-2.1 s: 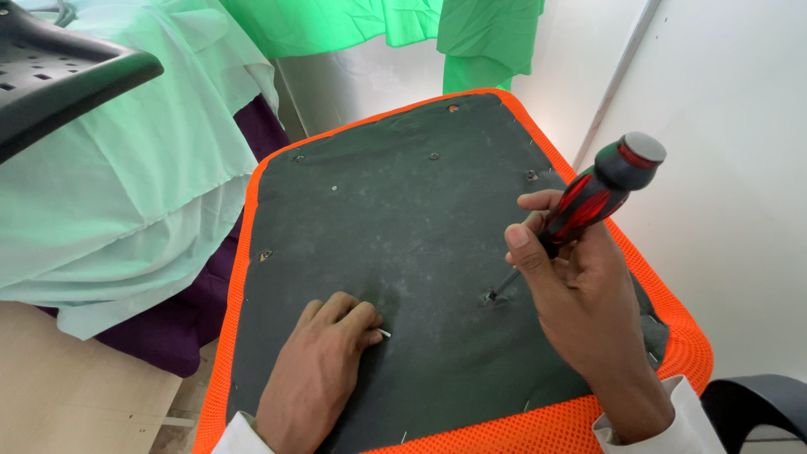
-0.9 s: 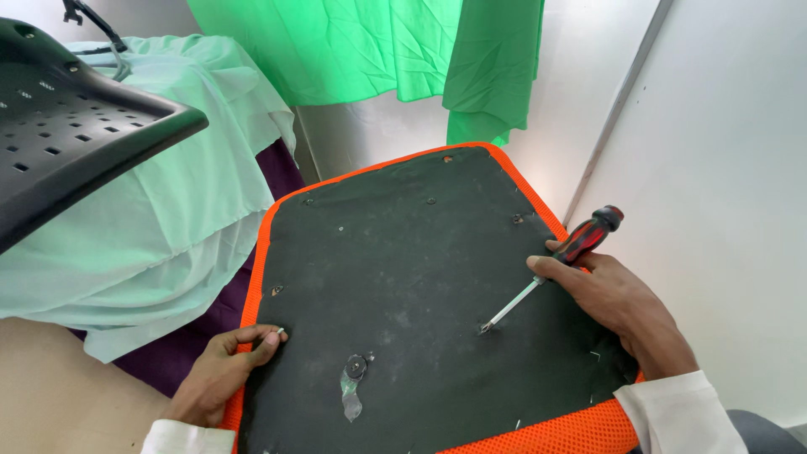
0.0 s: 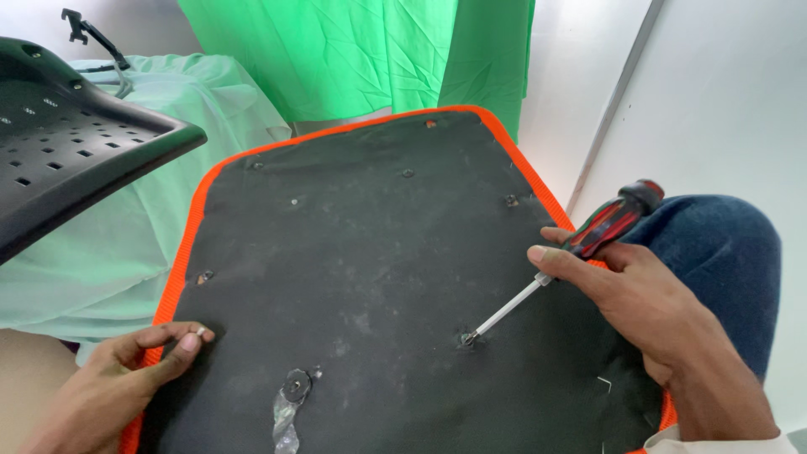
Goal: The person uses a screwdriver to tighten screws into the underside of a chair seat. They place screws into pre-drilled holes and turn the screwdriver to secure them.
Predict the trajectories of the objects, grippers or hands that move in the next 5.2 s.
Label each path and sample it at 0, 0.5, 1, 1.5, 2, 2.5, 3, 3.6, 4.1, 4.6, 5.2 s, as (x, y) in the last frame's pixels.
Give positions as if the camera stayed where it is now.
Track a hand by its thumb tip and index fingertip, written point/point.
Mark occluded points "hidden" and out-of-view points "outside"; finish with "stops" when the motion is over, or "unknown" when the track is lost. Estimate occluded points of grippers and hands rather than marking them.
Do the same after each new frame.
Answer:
red and black screwdriver: (577, 250) (595, 236) (630, 244) (650, 250) (641, 257) (654, 256) (632, 255) (605, 259) (615, 256) (603, 240) (693, 236)
orange chair seat with black underside: (385, 303) (374, 277) (382, 284) (387, 282) (384, 291) (393, 297) (385, 295) (383, 294) (379, 298) (405, 320) (429, 360)
small silver screw: (200, 330) (171, 314) (155, 323) (151, 316) (145, 319) (174, 323) (186, 317) (193, 322) (180, 334) (220, 364) (445, 342)
left hand: (202, 335)/(205, 343) (166, 324)/(175, 331) (154, 327)/(157, 332) (148, 316)/(155, 324) (134, 326)/(138, 328) (169, 337)/(171, 337) (182, 329)/(186, 326) (191, 334)/(187, 329) (175, 349)/(172, 336) (219, 369)/(216, 365) (449, 366)/(437, 339)
right hand: (537, 253)/(548, 258) (551, 229)/(561, 243) (592, 238)/(601, 265) (614, 255)/(613, 259) (600, 252)/(595, 255) (615, 257)/(604, 260) (598, 256)/(594, 264) (570, 257)/(573, 262) (584, 257)/(580, 252) (567, 240)/(587, 275) (639, 232)/(622, 255)

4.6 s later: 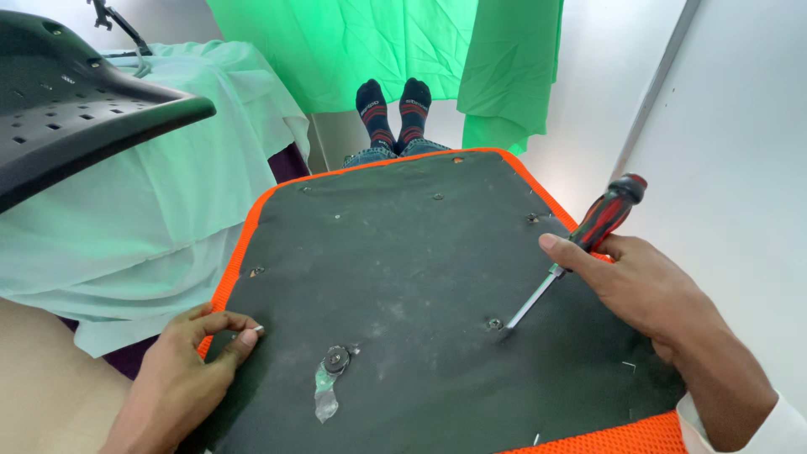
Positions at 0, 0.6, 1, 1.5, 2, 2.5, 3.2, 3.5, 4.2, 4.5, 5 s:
red and black screwdriver: (583, 245) (638, 237) (664, 222) (673, 204) (652, 222) (608, 234) (550, 232) (524, 239) (543, 232) (544, 230) (537, 210)
orange chair seat with black underside: (410, 300) (422, 320) stops
small silver screw: (257, 329) (438, 313) (510, 332) (495, 329) (474, 309) hidden hidden hidden hidden (480, 324) (476, 317)
left hand: (257, 332)/(254, 330) (440, 329)/(433, 312) (518, 356)/(509, 342) (507, 344)/(502, 332) (485, 325)/(496, 295) (494, 364)/(505, 337) (521, 346)/(504, 339) (506, 336)/(490, 327) (524, 343)/(515, 335) (526, 346)/(503, 347) (525, 338)/(513, 329)
right hand: (549, 242)/(571, 276) (591, 231)/(588, 253) (610, 209)/(611, 234) (619, 196)/(616, 209) (609, 227)/(615, 194) (556, 257)/(563, 221) (516, 278)/(549, 207) (488, 300)/(523, 238) (526, 262)/(548, 181) (517, 263)/(558, 199) (499, 194)/(541, 158)

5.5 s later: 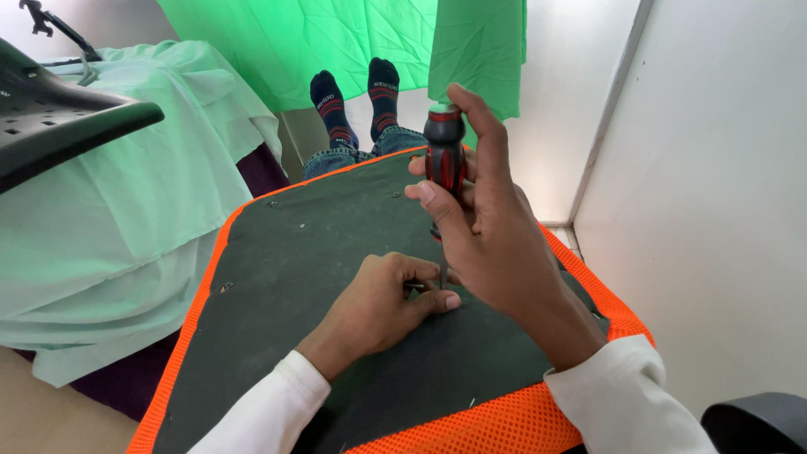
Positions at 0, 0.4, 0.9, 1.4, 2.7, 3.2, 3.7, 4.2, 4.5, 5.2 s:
small silver screw: (415, 286) (417, 286) (419, 286) (417, 286) (419, 286) (419, 285) (426, 282) (432, 278) (430, 280) (426, 284)
left hand: (455, 302)/(445, 297) (459, 304)/(447, 302) (460, 305)/(446, 301) (457, 302)/(440, 304) (461, 301)/(435, 310) (464, 303)/(423, 311) (461, 292)/(450, 295) (462, 294)/(457, 282) (462, 288)/(468, 288) (462, 295)/(456, 293)
right hand: (423, 190)/(463, 98) (435, 186)/(478, 85) (429, 205)/(490, 90) (408, 222)/(447, 125) (417, 209)/(455, 158) (420, 215)/(453, 151) (418, 199)/(451, 141) (447, 187)/(458, 134) (438, 179)/(456, 135) (456, 174)/(475, 110)

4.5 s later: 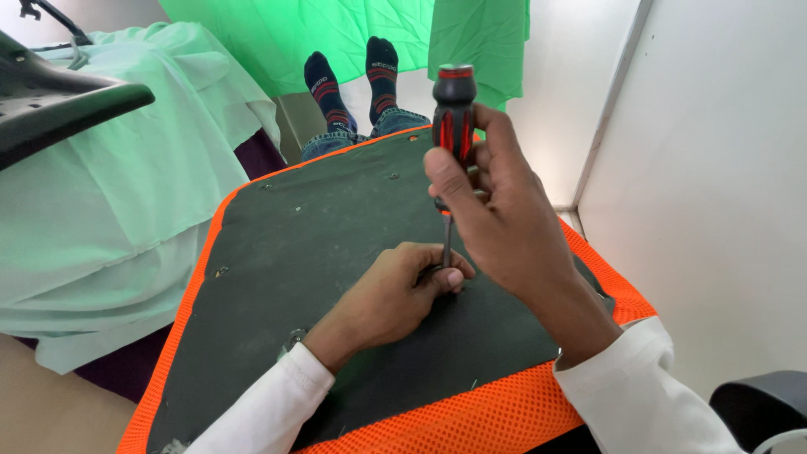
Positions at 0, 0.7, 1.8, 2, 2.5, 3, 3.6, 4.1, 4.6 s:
red and black screwdriver: (450, 172) (453, 173) (444, 181) (444, 182) (453, 180) (446, 180) (459, 184) (469, 184) (470, 186)
small silver screw: (429, 267) (425, 271) (416, 271) (416, 272) (416, 271) (414, 271) (417, 270) stops
left hand: (462, 275)/(468, 274) (462, 281)/(456, 279) (460, 284)/(424, 297) (459, 288)/(417, 295) (460, 283)/(424, 293) (456, 284)/(436, 293) (460, 292)/(457, 286) (465, 290)/(457, 291) (464, 289)/(454, 292)
right hand: (437, 161)/(455, 116) (456, 156)/(475, 88) (406, 197)/(434, 146) (413, 198)/(439, 141) (418, 190)/(444, 155) (418, 189)/(448, 120) (422, 198)/(438, 171) (433, 201)/(443, 187) (433, 198)/(445, 185)

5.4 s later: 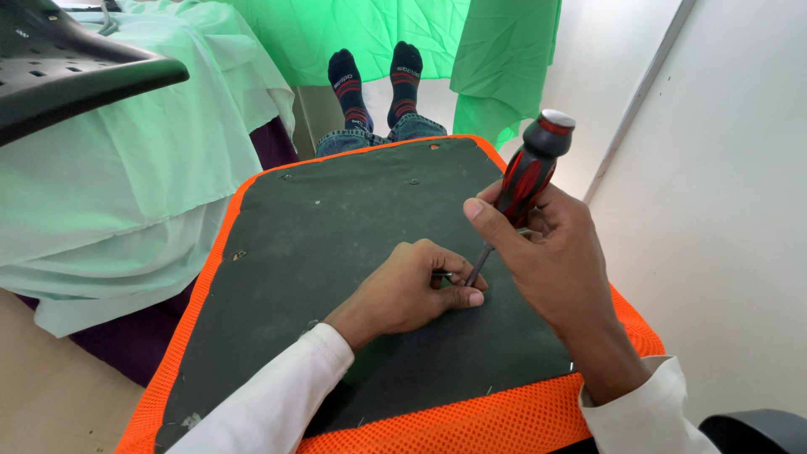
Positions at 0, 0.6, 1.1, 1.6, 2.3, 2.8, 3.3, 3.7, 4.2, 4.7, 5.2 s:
red and black screwdriver: (516, 202) (544, 218) (537, 198) (546, 202) (525, 203) (499, 205) (474, 206) (433, 203) (445, 188) (444, 186) (470, 202)
small silver screw: (443, 275) (443, 277) (440, 274) (439, 270) (432, 267) (429, 271) (429, 272) (425, 270) (420, 268) (426, 272) (437, 280)
left hand: (483, 300)/(475, 299) (484, 305)/(481, 292) (484, 299)/(482, 287) (480, 305)/(479, 286) (463, 282)/(477, 276) (456, 287)/(467, 284) (457, 287)/(464, 286) (454, 288)/(440, 293) (453, 286)/(459, 287) (453, 286)/(458, 288) (453, 293)/(462, 287)
right hand: (475, 208)/(482, 209) (479, 212)/(488, 217) (468, 203)/(491, 228) (485, 220)/(504, 227) (456, 220)/(500, 238) (432, 229)/(484, 239) (425, 238)/(483, 251) (414, 254)/(472, 255) (416, 238)/(455, 227) (410, 225)/(459, 226) (482, 234)/(476, 182)

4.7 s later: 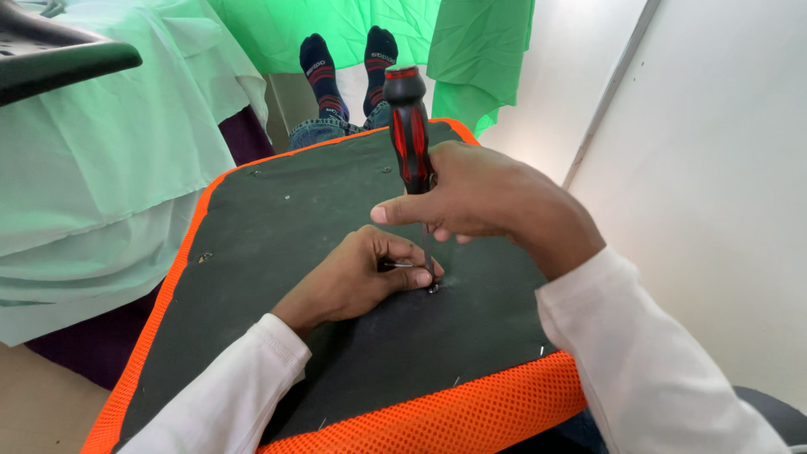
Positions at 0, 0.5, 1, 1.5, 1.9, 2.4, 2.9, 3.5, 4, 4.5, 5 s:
red and black screwdriver: (416, 174) (442, 191) (483, 189) (478, 195) (491, 206) (488, 194) (454, 184) (445, 202) (470, 199) (472, 193) (458, 185)
small silver screw: (401, 265) (412, 273) (418, 270) (416, 273) hidden hidden hidden hidden hidden hidden hidden
left hand: (430, 279)/(435, 281) (429, 286)/(438, 280) (448, 287)/(448, 277) (449, 292)/(438, 283) (445, 301)/(441, 288) (441, 285)/(442, 282) (448, 289)/(440, 288) (435, 300)/(427, 300) (429, 289)/(436, 291) (441, 285)/(434, 290) (436, 281)/(427, 283)
right hand: (380, 217)/(434, 216) (456, 225)/(448, 169) (452, 213)/(489, 165) (461, 226)/(497, 157) (441, 231)/(478, 181) (456, 219)/(489, 164) (442, 220)/(453, 172) (427, 241)/(454, 188) (448, 224)/(470, 190) (453, 212)/(472, 176) (442, 205)/(453, 168)

